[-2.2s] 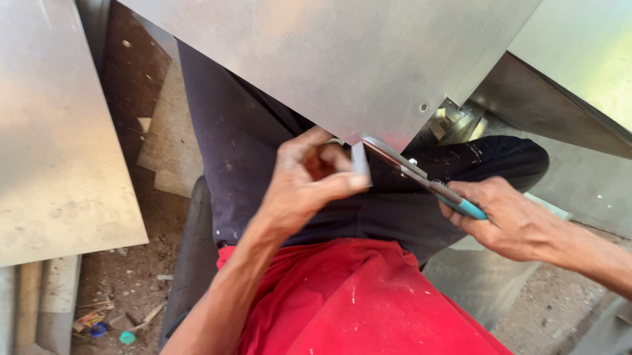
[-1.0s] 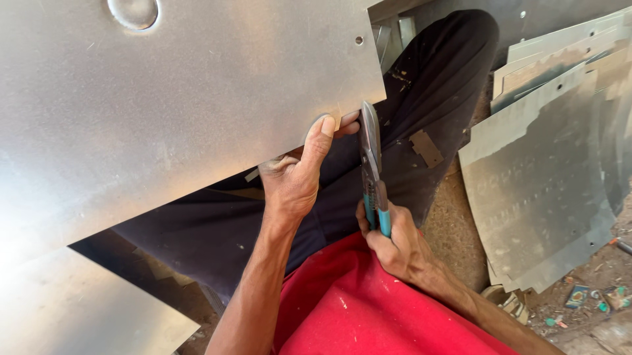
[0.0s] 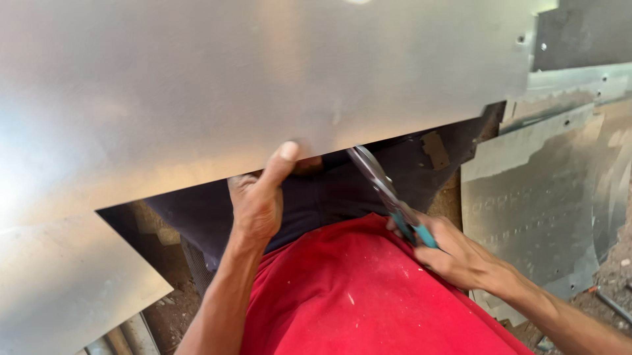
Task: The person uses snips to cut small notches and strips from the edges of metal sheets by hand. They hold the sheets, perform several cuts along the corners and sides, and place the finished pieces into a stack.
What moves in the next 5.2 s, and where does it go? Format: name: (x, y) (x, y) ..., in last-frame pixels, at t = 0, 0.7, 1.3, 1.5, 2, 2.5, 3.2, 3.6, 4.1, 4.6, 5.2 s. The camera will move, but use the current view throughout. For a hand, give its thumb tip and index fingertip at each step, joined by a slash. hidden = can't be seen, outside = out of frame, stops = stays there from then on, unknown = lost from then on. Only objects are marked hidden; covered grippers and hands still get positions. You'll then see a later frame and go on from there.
large metal sheet: (247, 84) (244, 76) (247, 63) (209, 68) (220, 97) (159, 148) (110, 190) (125, 152) (151, 146) (158, 93) (143, 95)
teal-handled tin snips: (390, 195) (401, 184) (404, 176) (421, 177) (424, 169) (382, 183) (328, 186) (367, 175) (356, 190) (389, 211) (424, 253)
small notched metal marking gauge: (434, 150) (434, 150) (434, 150) (434, 150) (434, 150) (434, 150) (434, 150) (434, 150) (434, 150) (434, 150) (447, 163)
left hand: (295, 150)/(302, 139) (336, 132)/(335, 122) (379, 120)/(375, 111) (399, 105)/(387, 102) (339, 196)/(324, 141) (214, 193)/(208, 183) (187, 225)/(198, 209) (241, 186)/(256, 173) (328, 173)/(332, 148) (322, 138)/(330, 137) (373, 133)/(361, 116)
right hand: (422, 252)/(399, 229) (411, 244)/(396, 224) (407, 226)/(416, 209) (430, 222)/(438, 207) (414, 226)/(407, 218) (390, 226)/(374, 224) (370, 227)/(345, 212) (386, 224)/(374, 210) (347, 261)/(343, 250) (426, 259)/(432, 235) (390, 121)/(388, 104)

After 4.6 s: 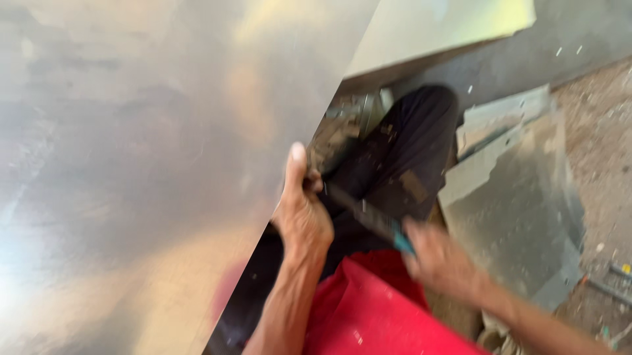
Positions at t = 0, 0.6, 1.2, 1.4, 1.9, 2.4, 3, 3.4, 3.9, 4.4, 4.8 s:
large metal sheet: (148, 148) (140, 142) (140, 161) (136, 148) (242, 95) (246, 94) (251, 87) (260, 85) (282, 72) (366, 67) (381, 69)
teal-handled tin snips: (368, 215) (409, 244) (409, 244) (409, 244) (409, 244) (409, 244) (409, 244) (409, 244) (409, 244) (516, 231) (490, 192)
small notched metal marking gauge: (413, 185) (418, 179) (423, 172) (433, 184) (419, 133) (421, 129) (422, 124) (421, 148) (420, 173) stops
left hand: (293, 159)/(300, 160) (329, 138)/(318, 132) (102, 351)/outside (129, 339)/(120, 342) (344, 190)/(351, 204) (357, 185)/(361, 204) (362, 182)/(363, 199) (364, 183)/(366, 192) (276, 176)/(280, 192) (451, 144)/(445, 149) (466, 138)/(463, 145)
right hand: (411, 248)/(409, 224) (349, 141)/(343, 128) (411, 181)/(420, 158) (423, 189)/(430, 173) (430, 137)/(432, 127) (432, 157)/(423, 151) (429, 121)/(431, 117) (448, 157)/(438, 148) (449, 292)/(444, 252) (474, 267)/(461, 254) (473, 257)/(446, 233)

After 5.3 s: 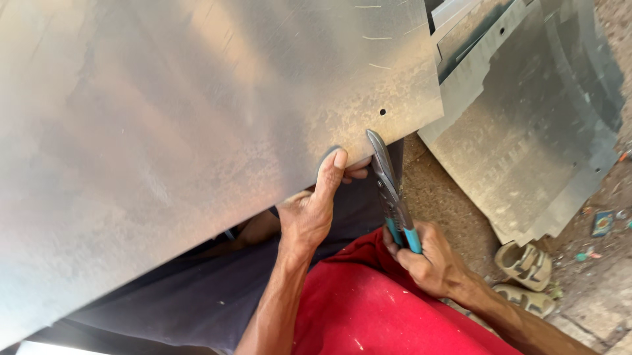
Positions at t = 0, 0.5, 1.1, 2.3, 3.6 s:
large metal sheet: (193, 118) (70, 235) (81, 253) (88, 228) (37, 303)
teal-handled tin snips: (392, 195) outside outside outside (190, 320)
left hand: (342, 154)/(350, 151) (88, 295)/(107, 294) (177, 326)/(190, 316) (221, 331)/(218, 327) (161, 347)/(134, 325)
right hand: (402, 255)/(396, 250) (397, 270)/(380, 258) (341, 299)/(306, 275) (337, 282)/(329, 269) (335, 193)/(309, 182)

